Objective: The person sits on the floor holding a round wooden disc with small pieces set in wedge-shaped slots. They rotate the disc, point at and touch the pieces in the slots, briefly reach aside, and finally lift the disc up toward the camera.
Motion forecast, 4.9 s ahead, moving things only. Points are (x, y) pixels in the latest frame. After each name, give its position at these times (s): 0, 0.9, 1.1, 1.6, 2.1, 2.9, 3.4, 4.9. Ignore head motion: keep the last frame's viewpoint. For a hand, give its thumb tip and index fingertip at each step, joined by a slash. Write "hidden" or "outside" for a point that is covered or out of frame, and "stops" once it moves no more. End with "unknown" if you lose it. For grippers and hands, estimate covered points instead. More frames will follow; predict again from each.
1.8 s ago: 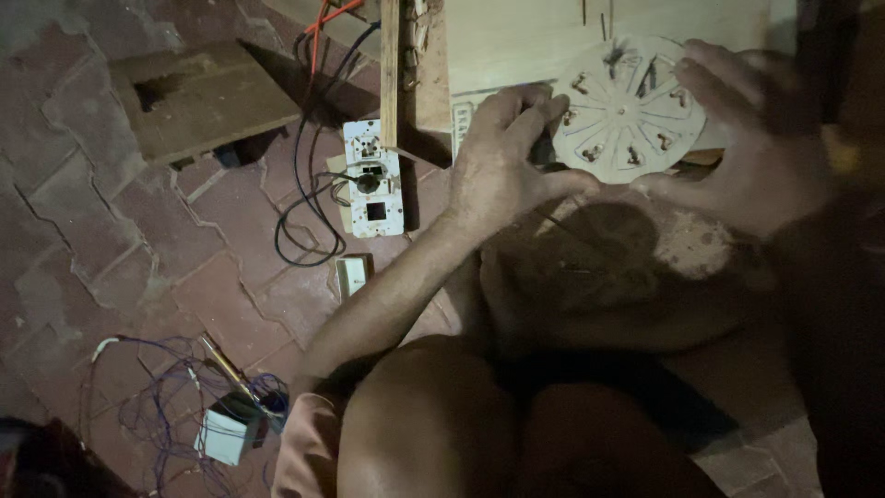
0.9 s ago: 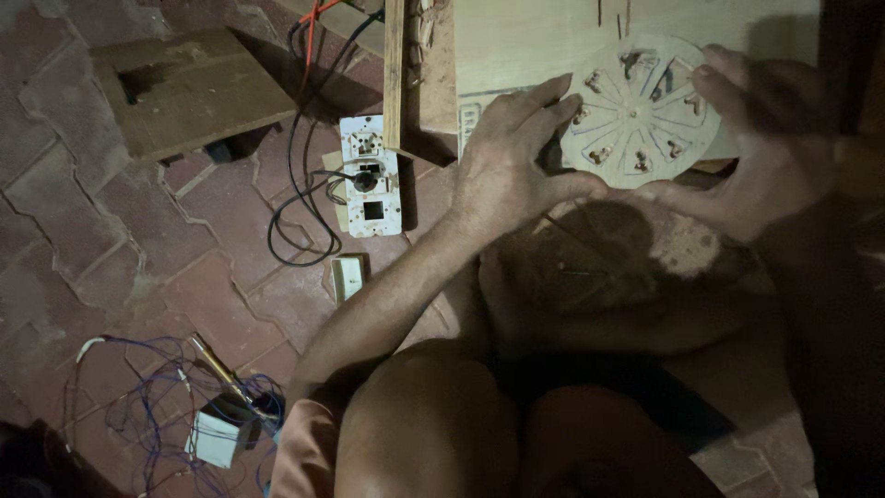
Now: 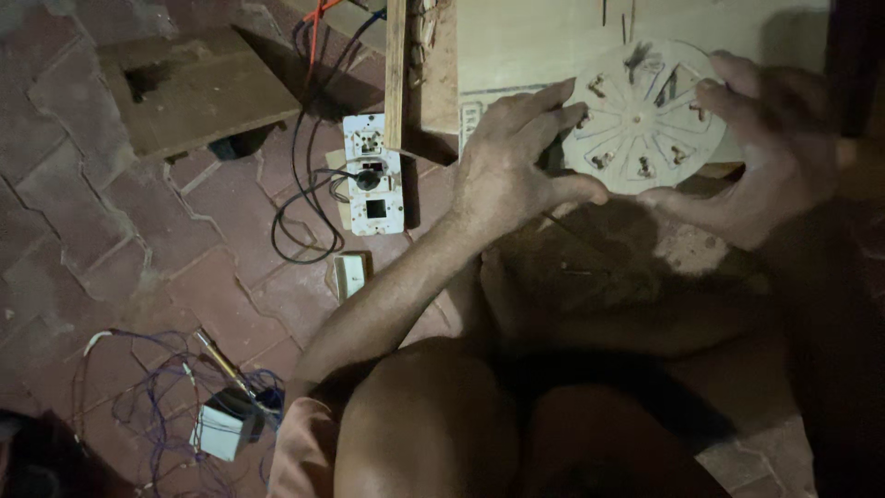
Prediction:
left hand: (597, 207)/(575, 109) (591, 201)/(576, 109) (588, 198)/(577, 107) (599, 208)/(584, 102) (598, 206)/(583, 102) (598, 209)/(582, 100) (599, 208)/(584, 98) (599, 193)/(581, 92)
right hand: (658, 203)/(704, 90) (647, 202)/(706, 98) (637, 199)/(698, 97) (624, 205)/(695, 105) (631, 208)/(701, 111) (614, 203)/(696, 110) (613, 207)/(697, 109) (613, 205)/(688, 122)

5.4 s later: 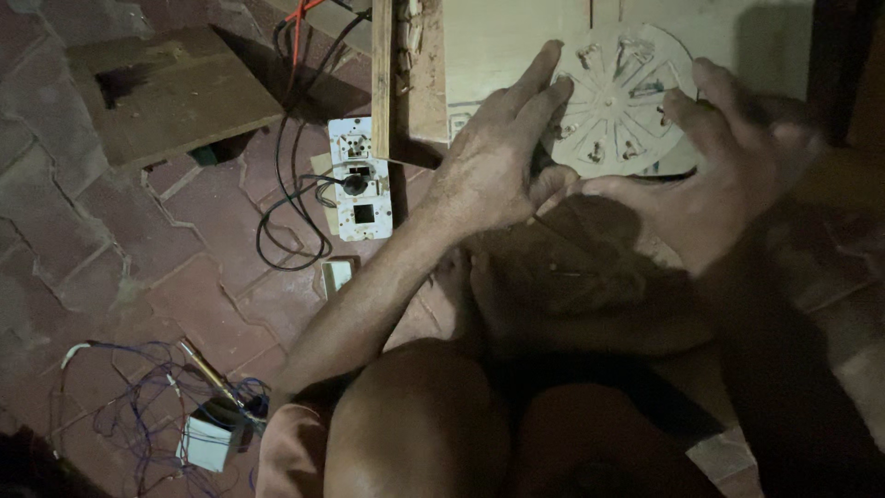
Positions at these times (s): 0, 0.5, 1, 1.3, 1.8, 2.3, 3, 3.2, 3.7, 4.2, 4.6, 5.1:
right hand: (600, 191)/(676, 115) (606, 195)/(676, 119) (599, 193)/(672, 117) (597, 188)/(673, 111) (608, 196)/(679, 119) (599, 192)/(668, 110) (609, 191)/(673, 103) (613, 198)/(679, 112) (613, 195)/(663, 96) (627, 187)/(689, 100) (628, 199)/(674, 113) (621, 192)/(676, 99)

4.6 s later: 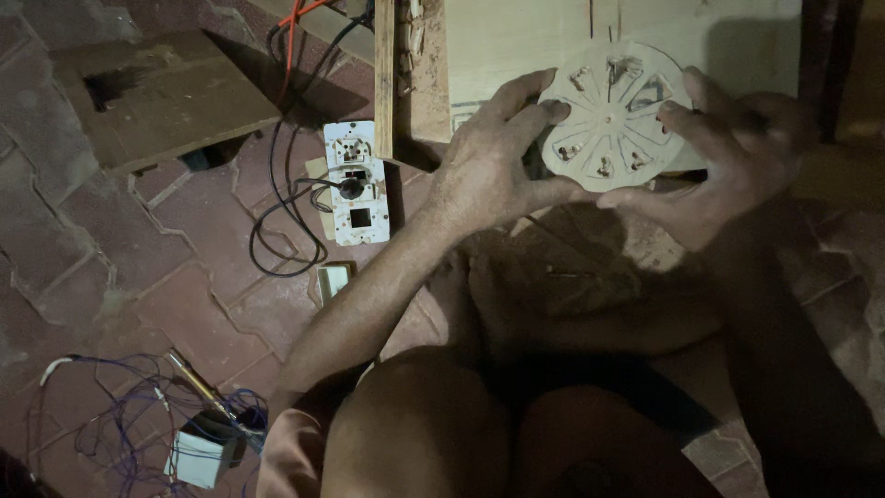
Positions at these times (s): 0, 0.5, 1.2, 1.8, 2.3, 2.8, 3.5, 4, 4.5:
round wooden disc with wedge-shaped slots: (610, 119) (611, 111) (614, 105) (614, 100) (614, 95) (615, 95) (618, 93) (623, 99) (617, 95)
left hand: (578, 197)/(554, 110) (581, 194)/(560, 100) (586, 189)/(561, 99) (589, 183)/(559, 97) (590, 184)/(560, 92) (584, 178)/(561, 89) (585, 176)/(562, 87) (591, 180)/(567, 94) (596, 181)/(559, 83)
right hand: (621, 204)/(665, 121) (615, 198)/(668, 108) (615, 196)/(673, 98) (619, 187)/(679, 97) (624, 189)/(678, 93) (622, 182)/(674, 95) (619, 179)/(685, 92) (625, 182)/(680, 92) (609, 174)/(670, 98)

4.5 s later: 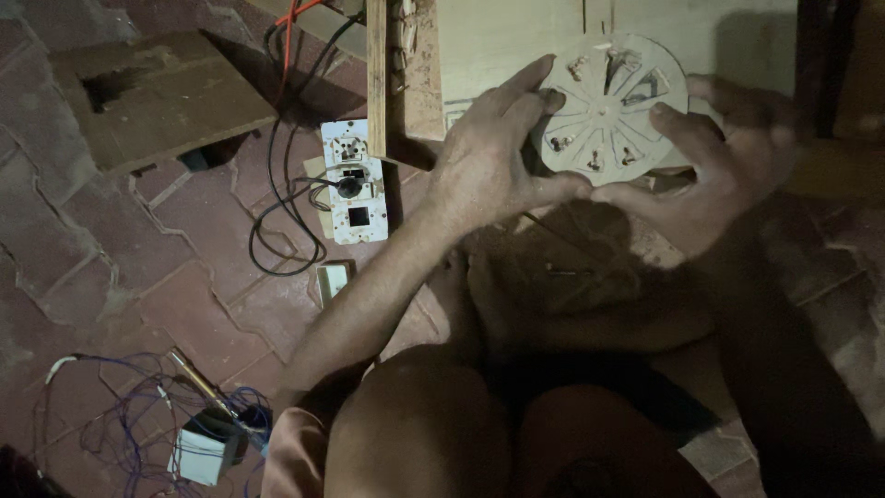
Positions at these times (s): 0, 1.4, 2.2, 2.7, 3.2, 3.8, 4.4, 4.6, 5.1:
left hand: (585, 194)/(548, 100) (582, 192)/(551, 93) (584, 194)/(548, 98) (586, 193)/(550, 97) (581, 195)/(545, 100) (578, 205)/(550, 90) (577, 199)/(545, 82) stops
right hand: (599, 185)/(655, 115) (602, 194)/(658, 125) (597, 194)/(653, 127) (604, 196)/(657, 133) (606, 201)/(655, 135) (596, 198)/(651, 133) (594, 190)/(637, 124) (603, 192)/(647, 129) (597, 200)/(636, 134)

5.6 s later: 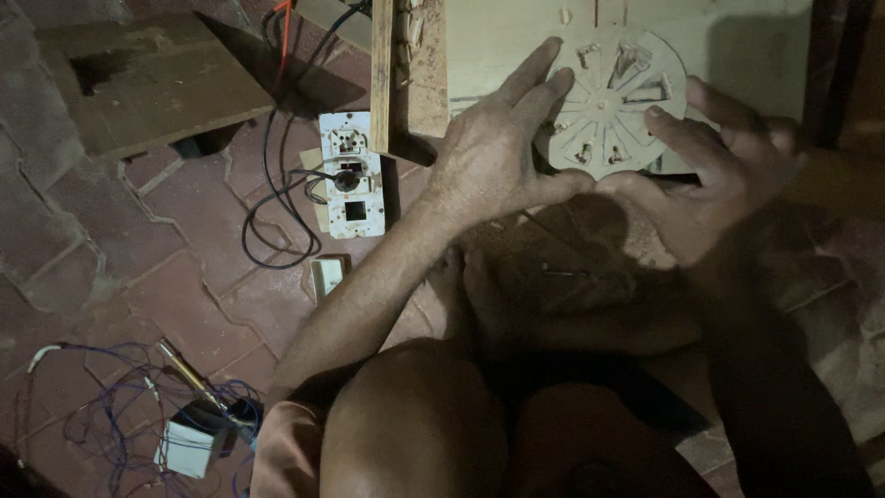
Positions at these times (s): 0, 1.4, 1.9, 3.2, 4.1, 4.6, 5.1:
left hand: (583, 183)/(555, 72) (594, 194)/(552, 82) (599, 196)/(551, 86) (598, 205)/(556, 93) (597, 200)/(551, 96) stops
right hand: (612, 192)/(657, 126) (606, 194)/(646, 121) (614, 191)/(655, 130) (611, 187)/(642, 124) (624, 192)/(652, 133) (618, 187)/(652, 132) (606, 193)/(638, 133)

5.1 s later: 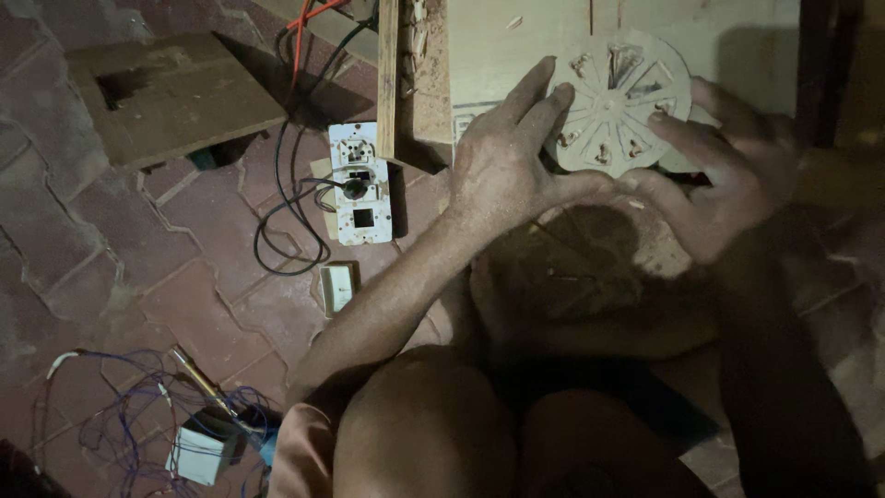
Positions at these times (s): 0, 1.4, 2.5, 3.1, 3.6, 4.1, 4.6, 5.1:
right hand: (619, 189)/(651, 127) (622, 184)/(660, 110) (612, 162)/(648, 91) (622, 177)/(654, 113) (622, 177)/(657, 112) (617, 176)/(652, 111) (627, 173)/(658, 112) (616, 180)/(649, 115)

